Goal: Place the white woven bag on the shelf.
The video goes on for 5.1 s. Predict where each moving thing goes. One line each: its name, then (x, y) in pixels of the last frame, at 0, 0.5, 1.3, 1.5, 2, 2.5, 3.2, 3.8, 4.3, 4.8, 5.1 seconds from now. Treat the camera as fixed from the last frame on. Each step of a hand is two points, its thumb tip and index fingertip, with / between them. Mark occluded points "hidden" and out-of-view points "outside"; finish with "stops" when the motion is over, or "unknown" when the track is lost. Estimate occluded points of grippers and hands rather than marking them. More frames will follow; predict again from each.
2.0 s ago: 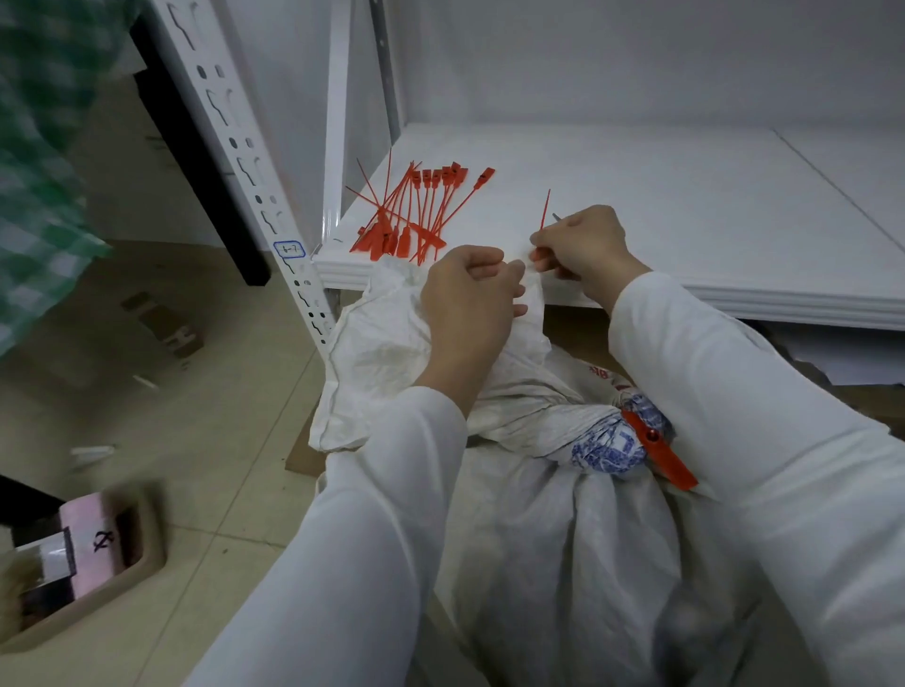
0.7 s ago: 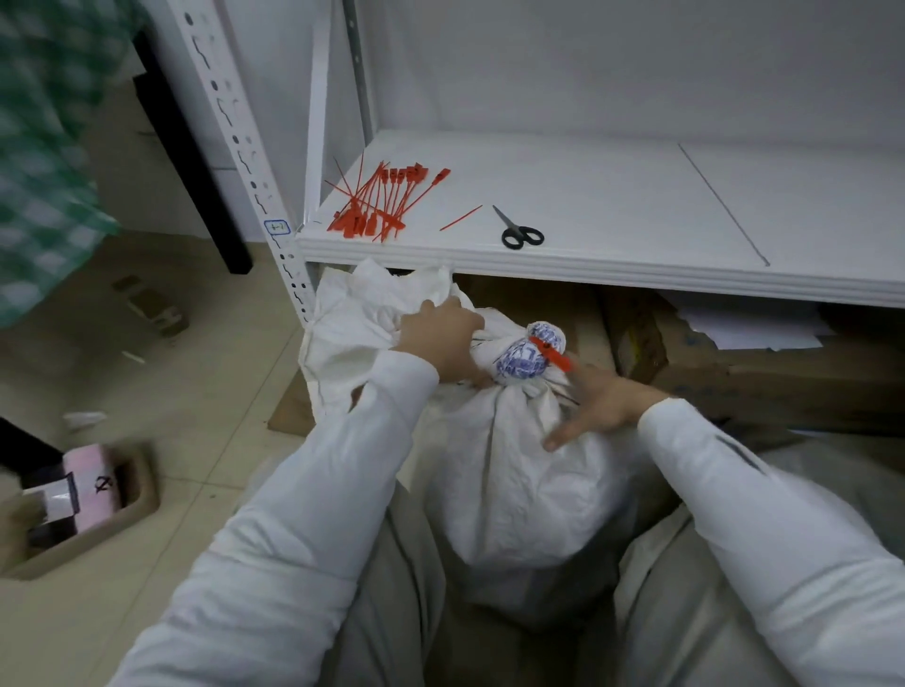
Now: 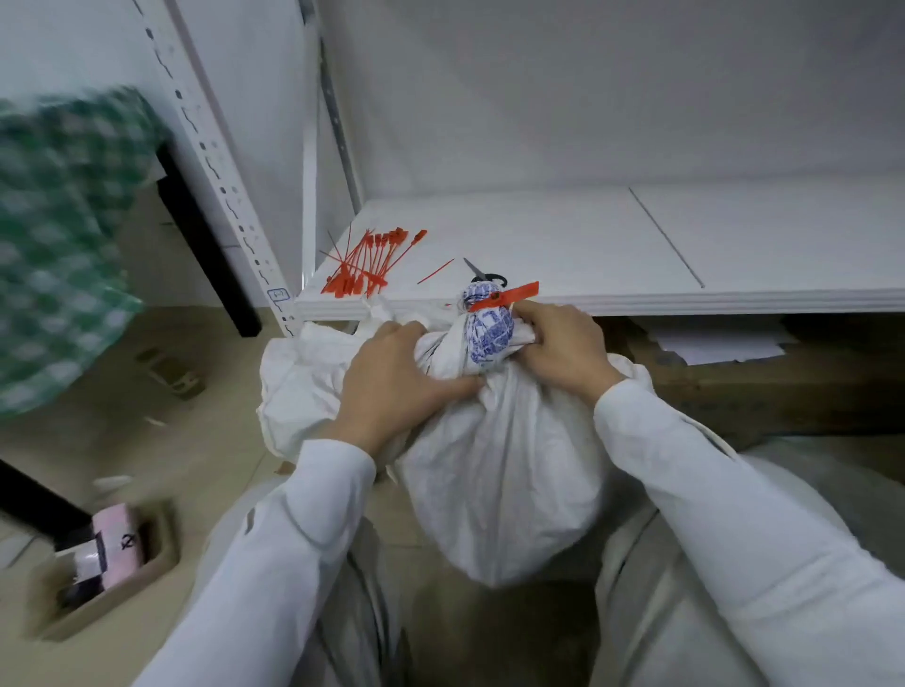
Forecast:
white woven bag: (495, 446) (686, 377) outside outside outside outside outside outside outside stops
left hand: (486, 380)/(438, 355) (747, 215)/(625, 166) outside outside outside outside (853, 218)/(883, 117) (877, 229)/(803, 170) (855, 259)/(847, 207) (839, 291)/(833, 241) (864, 425)/(855, 367)
right hand: (523, 344)/(519, 332) (747, 182)/(735, 155) outside outside outside outside outside outside (830, 241)/(858, 210) (832, 282)/(855, 249) (861, 450)/(904, 426)

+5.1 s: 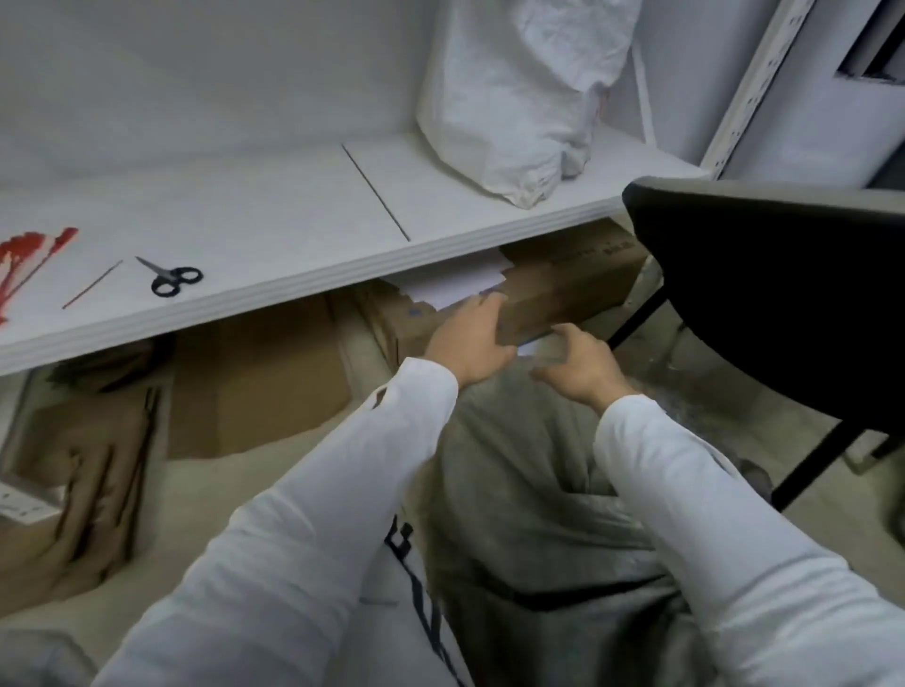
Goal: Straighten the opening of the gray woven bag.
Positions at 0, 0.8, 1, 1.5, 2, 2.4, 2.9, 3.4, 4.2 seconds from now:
gray woven bag: (552, 531) (618, 617) (617, 624) (581, 560) (566, 517) (390, 372) (162, 472) (173, 573) (182, 495)
left hand: (518, 346)/(508, 297) (582, 501)/(573, 433) (546, 408)/(541, 422) (418, 346)/(434, 350) (374, 314)/(395, 310) (212, 269)/(213, 233) outside/(5, 355) (131, 421)/(135, 409) (64, 318)/(99, 307)
right hand: (525, 365)/(551, 333) (613, 433)/(595, 431) (583, 410)/(580, 390) (581, 512)/(623, 472) (531, 300)/(515, 277) (339, 116)/(304, 51) (95, 214)/(36, 150) (154, 406)/(165, 324) (192, 318)/(178, 352)

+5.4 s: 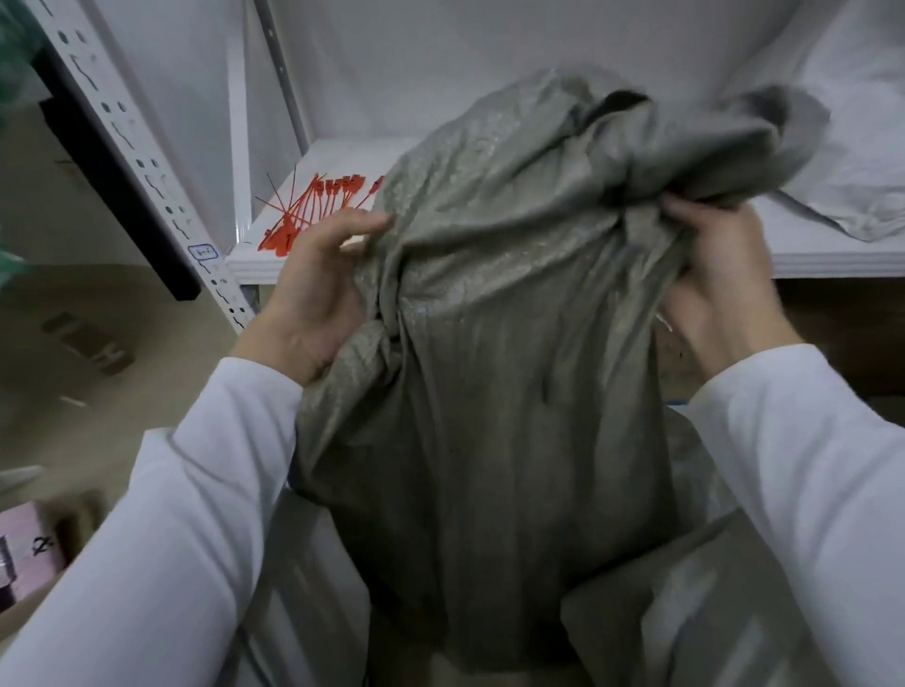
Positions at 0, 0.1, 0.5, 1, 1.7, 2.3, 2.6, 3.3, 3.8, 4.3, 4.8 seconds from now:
gray woven bag: (509, 382) (521, 382) (480, 440) (477, 444) (461, 437) (492, 412) (473, 418) (515, 400) (501, 396) (497, 393) (476, 391)
left hand: (406, 230)/(430, 215) (438, 272)/(443, 266) (483, 278)/(493, 226) (462, 299)/(455, 323) (398, 206)/(427, 200) (429, 240)/(438, 225) (389, 203)/(425, 199) (571, 329)/(556, 283) (451, 252)/(470, 241) (438, 261)/(463, 238) (408, 240)/(439, 222)
right hand: (633, 203)/(638, 172) (679, 187)/(686, 157) (526, 245)/(491, 254) (538, 249)/(503, 246) (479, 289)/(474, 269) (581, 199)/(569, 177) (503, 286)/(486, 274) (529, 226)/(504, 185) (571, 211)/(566, 234) (587, 261)/(573, 248) (512, 275)/(482, 282)

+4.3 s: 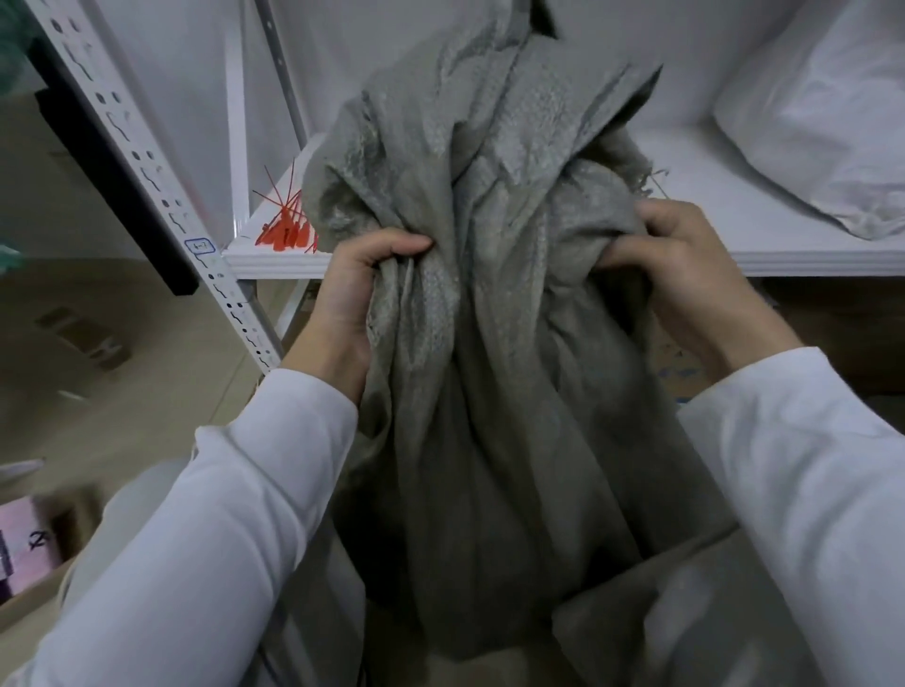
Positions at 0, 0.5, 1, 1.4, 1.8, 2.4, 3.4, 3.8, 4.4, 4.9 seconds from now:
gray woven bag: (495, 390) (474, 388) (495, 390) (509, 392) (488, 402) (482, 393) (527, 408) (502, 439) stops
left hand: (436, 256)/(462, 233) (405, 234)/(437, 215) unknown
right hand: (587, 257)/(573, 243) (512, 270)/(480, 278) unknown

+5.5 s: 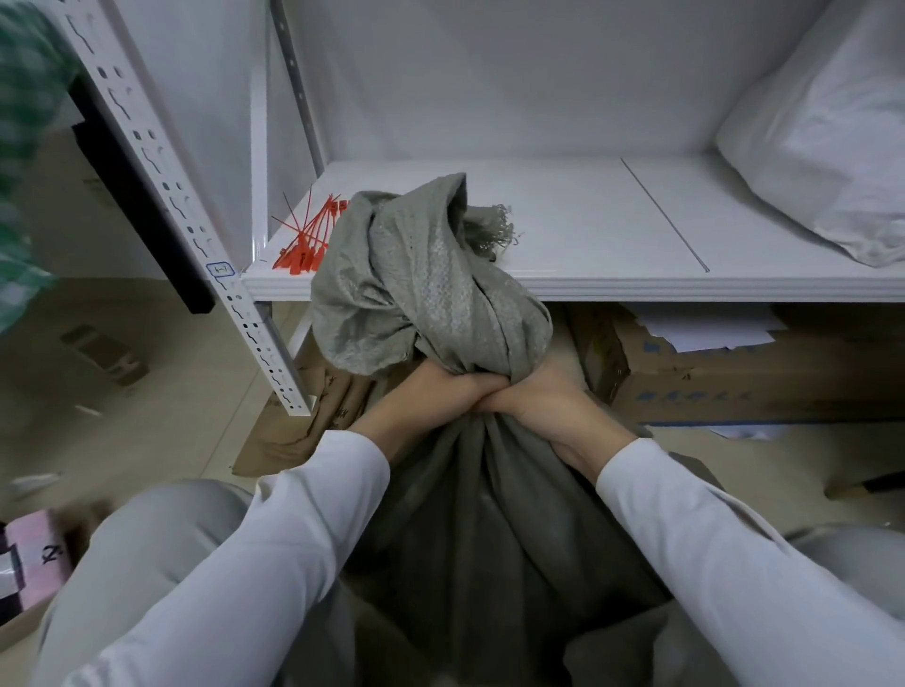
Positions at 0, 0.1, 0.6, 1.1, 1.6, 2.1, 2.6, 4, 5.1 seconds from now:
gray woven bag: (481, 467) (482, 470) (521, 495) (508, 505) (509, 499) (510, 508) (509, 519) (515, 533) (504, 512)
left hand: (509, 378)/(519, 348) (513, 368)/(517, 337) (581, 460)/(506, 365) (526, 421)/(510, 398) (514, 421)/(515, 415) (539, 457)/(531, 432) (540, 457)/(518, 427) (526, 496)/(517, 451) (505, 432)/(503, 409)
right hand: (463, 406)/(466, 355) (468, 392)/(474, 345) (500, 354)/(511, 335) (453, 402)/(467, 367) (472, 397)/(473, 325) (464, 387)/(480, 364) (468, 417)/(481, 384) (540, 426)/(547, 438) (489, 376)/(499, 391)

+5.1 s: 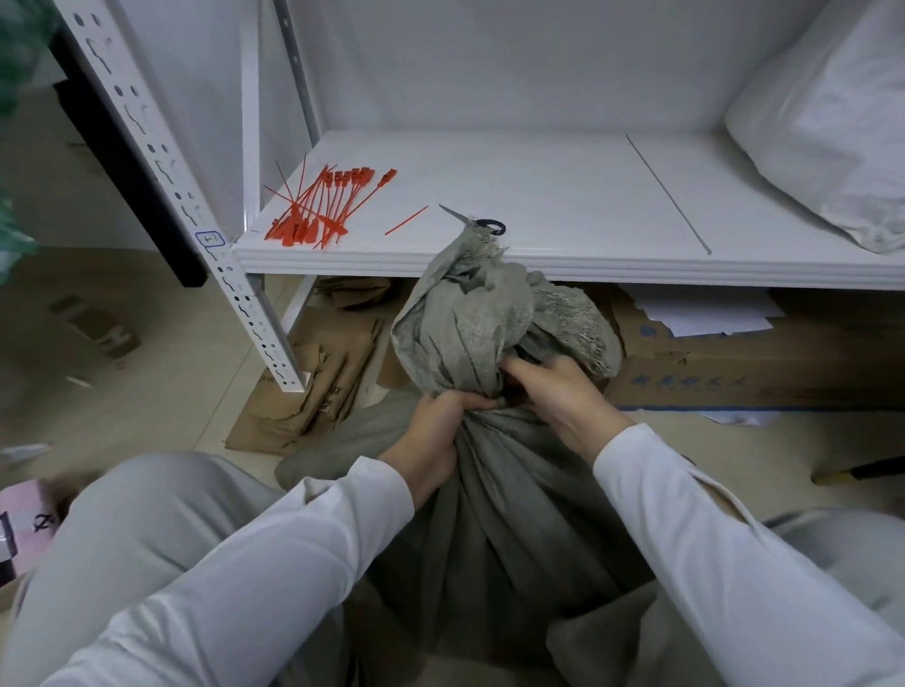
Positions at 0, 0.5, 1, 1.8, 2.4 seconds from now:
left hand: (499, 410)/(497, 387) (496, 432)/(505, 400) (510, 371)/(501, 366) (516, 397)/(516, 388) (472, 347)/(481, 343)
right hand: (484, 353)/(494, 369) (499, 360)/(507, 354) (519, 344)/(518, 342) (527, 336)/(512, 327) (534, 297)/(527, 286)

